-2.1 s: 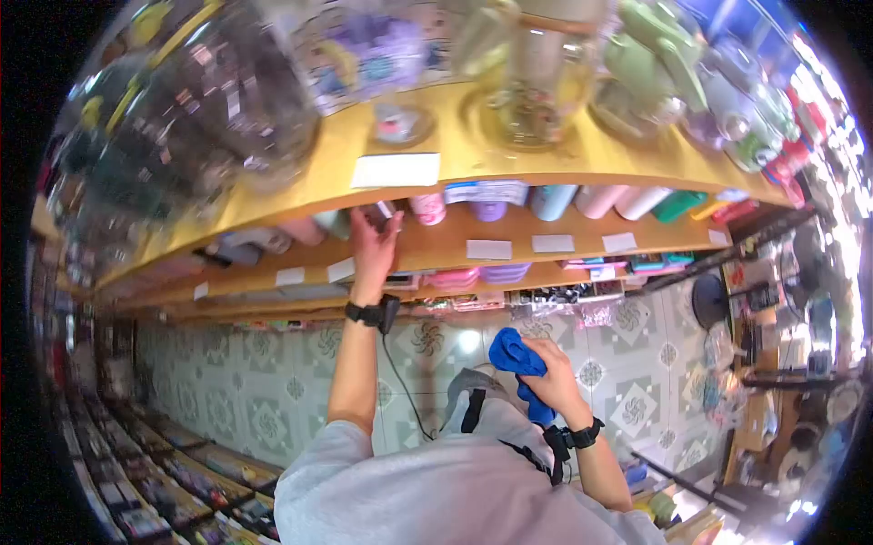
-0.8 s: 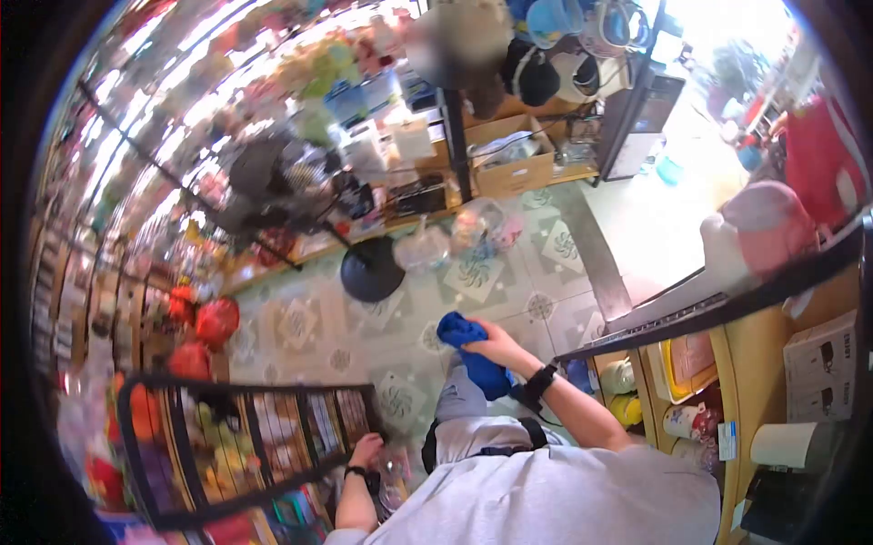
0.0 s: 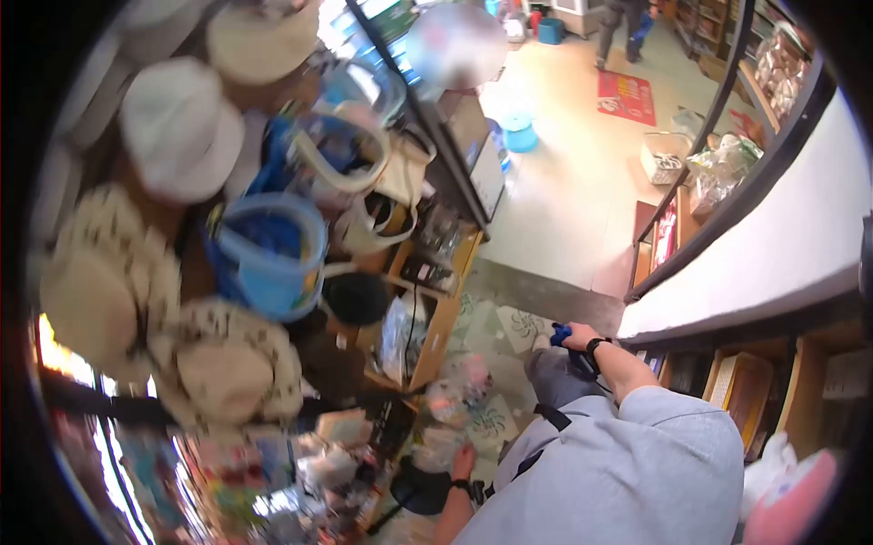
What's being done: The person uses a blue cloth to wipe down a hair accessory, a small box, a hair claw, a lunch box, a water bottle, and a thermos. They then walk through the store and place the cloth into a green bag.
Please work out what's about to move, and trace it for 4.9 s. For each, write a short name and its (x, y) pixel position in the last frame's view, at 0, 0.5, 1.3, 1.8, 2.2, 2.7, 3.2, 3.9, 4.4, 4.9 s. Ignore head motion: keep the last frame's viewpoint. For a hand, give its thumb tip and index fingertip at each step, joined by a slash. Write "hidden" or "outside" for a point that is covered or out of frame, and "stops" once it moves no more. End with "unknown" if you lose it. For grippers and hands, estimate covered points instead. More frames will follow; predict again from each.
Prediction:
blue cloth: (562, 337) (593, 204) (639, 129) (647, 38) (673, 73) (702, 53) (708, 49) (743, 68) (778, 99) (803, 118)
left hand: (473, 448)/(472, 447) (481, 294)/(481, 292) (541, 86)/(542, 90) (575, 58)/(576, 63) (619, 23)/(620, 27) (647, 22)/(645, 26) (667, 27)/(667, 30) (722, 43)/(722, 45) (754, 65)/(754, 66) (815, 121)/(814, 123)
right hand: (563, 343)/(567, 330) (587, 200)/(588, 195) (629, 120)/(636, 132) (645, 36)/(648, 37) (669, 68)/(671, 76) (700, 48)/(705, 58) (705, 44)/(708, 52) (741, 64)/(743, 71) (780, 97)/(780, 104) (802, 113)/(801, 119)

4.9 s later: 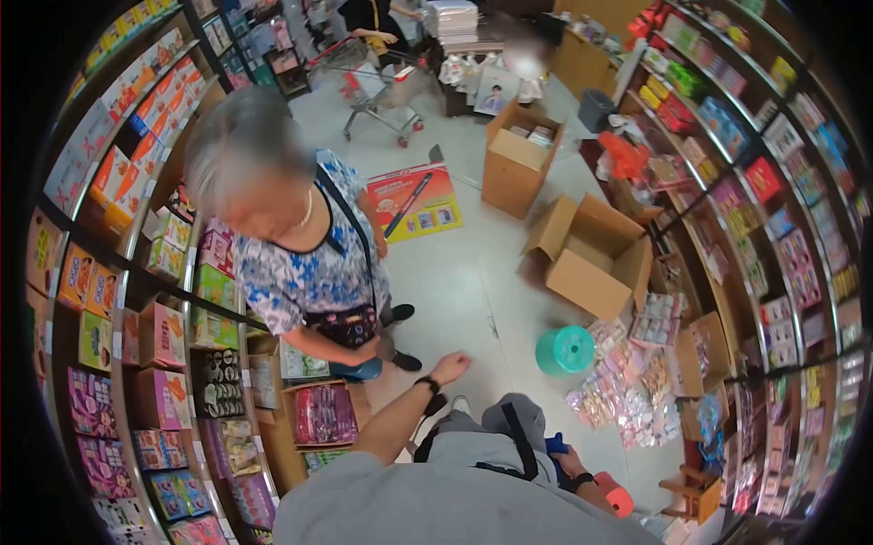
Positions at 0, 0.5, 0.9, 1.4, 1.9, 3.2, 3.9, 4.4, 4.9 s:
blue cloth: (557, 447) (563, 287) (443, 127) (417, 117) (339, 85) (334, 41) (360, 24) (380, 16) (388, 13)
left hand: (468, 363)/(467, 362) (441, 249)/(443, 255) (382, 231)/(385, 234) (333, 160)/(336, 164) (302, 112)/(304, 116) (296, 66)/(297, 67) (332, 25)/(333, 27) (338, 31)/(338, 32) (353, 28)/(354, 29)
right hand: (550, 455)/(555, 448) (555, 287)/(558, 289) (439, 127)/(439, 127) (409, 116)/(416, 118) (334, 83)/(339, 86) (332, 40)/(337, 41) (359, 23)/(362, 24) (379, 15)/(381, 17) (387, 12)/(389, 13)

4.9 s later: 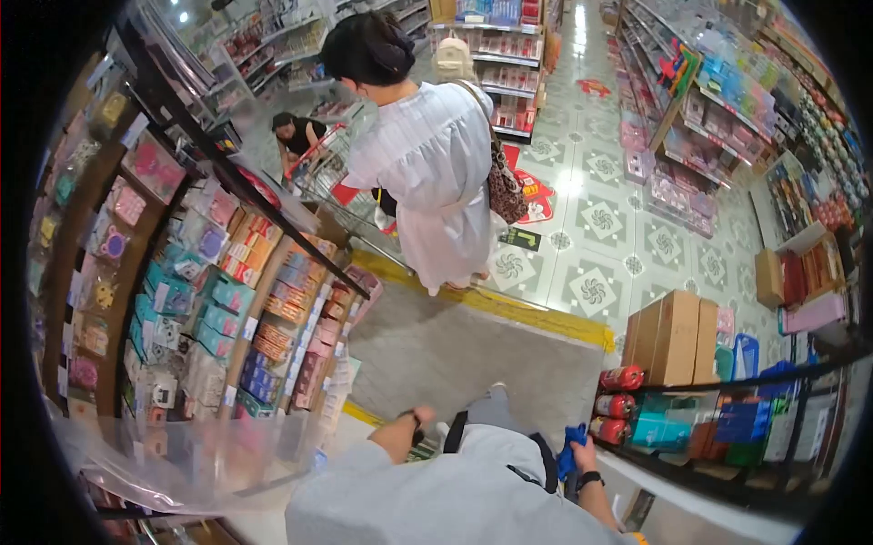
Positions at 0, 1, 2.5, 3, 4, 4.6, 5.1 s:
blue cloth: (572, 448) (652, 242) (492, 107) (420, 92) (346, 75) (285, 94) (276, 93)
left hand: (433, 419)/(434, 418) (538, 300)/(535, 300) (487, 140)/(487, 145) (422, 110)/(426, 116) (309, 100)/(311, 102) (291, 113)/(292, 116) (238, 116)/(240, 118)
right hand: (572, 441)/(578, 436) (652, 235)/(651, 235) (487, 104)/(486, 109) (415, 89)/(415, 94) (343, 76)/(344, 77) (283, 94)/(284, 96) (273, 94)/(277, 95)

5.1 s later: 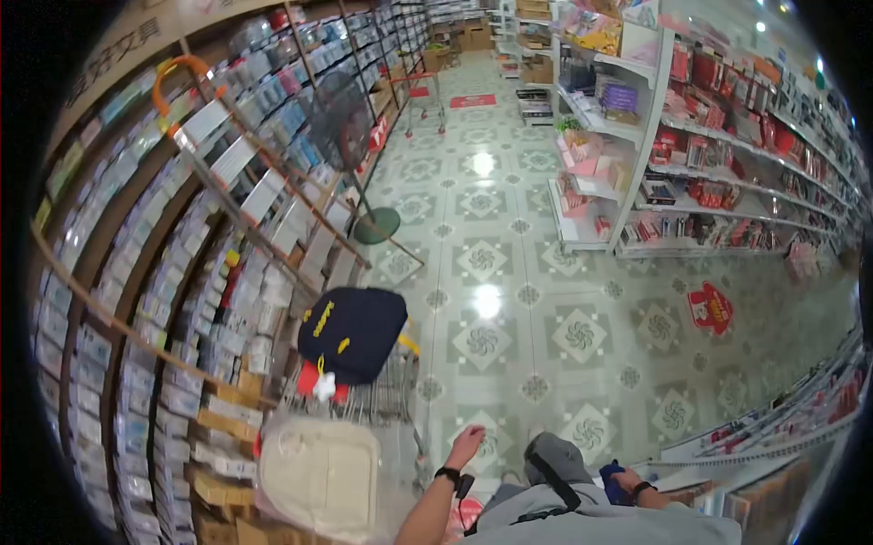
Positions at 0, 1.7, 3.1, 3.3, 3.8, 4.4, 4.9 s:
blue cloth: (614, 481) (534, 174) (498, 90) (489, 83) (505, 82) (488, 64) (493, 61)
left hand: (479, 436)/(480, 433) (445, 144)/(445, 151) (454, 93)/(455, 96) (458, 93)/(457, 97) (462, 58)/(462, 59) (458, 64)/(458, 66) (456, 53)/(456, 54)
right hand: (607, 476)/(612, 475) (520, 149)/(521, 153) (489, 74)/(493, 77) (483, 68)/(485, 71) (497, 69)/(501, 72) (482, 52)/(484, 54) (486, 51)/(489, 54)

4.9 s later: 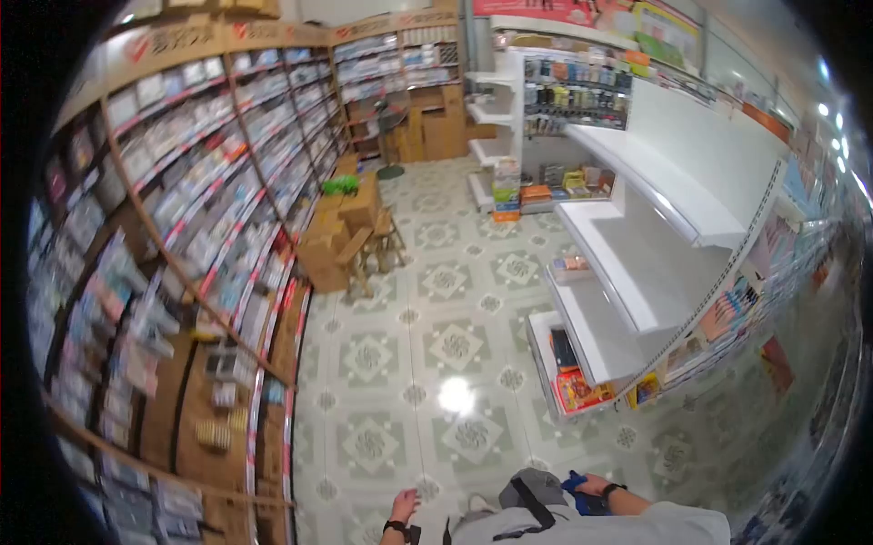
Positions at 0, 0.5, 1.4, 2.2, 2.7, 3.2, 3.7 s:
blue cloth: (581, 490) (538, 377) (457, 187) (391, 204) (360, 208) stops
left hand: (412, 492)/(417, 493) (434, 339)/(432, 340) (445, 168)/(443, 173) (389, 176)/(388, 183) (364, 183)/(361, 190) (364, 169)/(365, 172) (350, 196)/(346, 200)
right hand: (570, 491)/(578, 483) (527, 350)/(539, 349) (447, 158)/(447, 159) (419, 151)/(418, 153) (453, 155)/(450, 157) (387, 133)/(387, 136) (412, 133)/(413, 136)

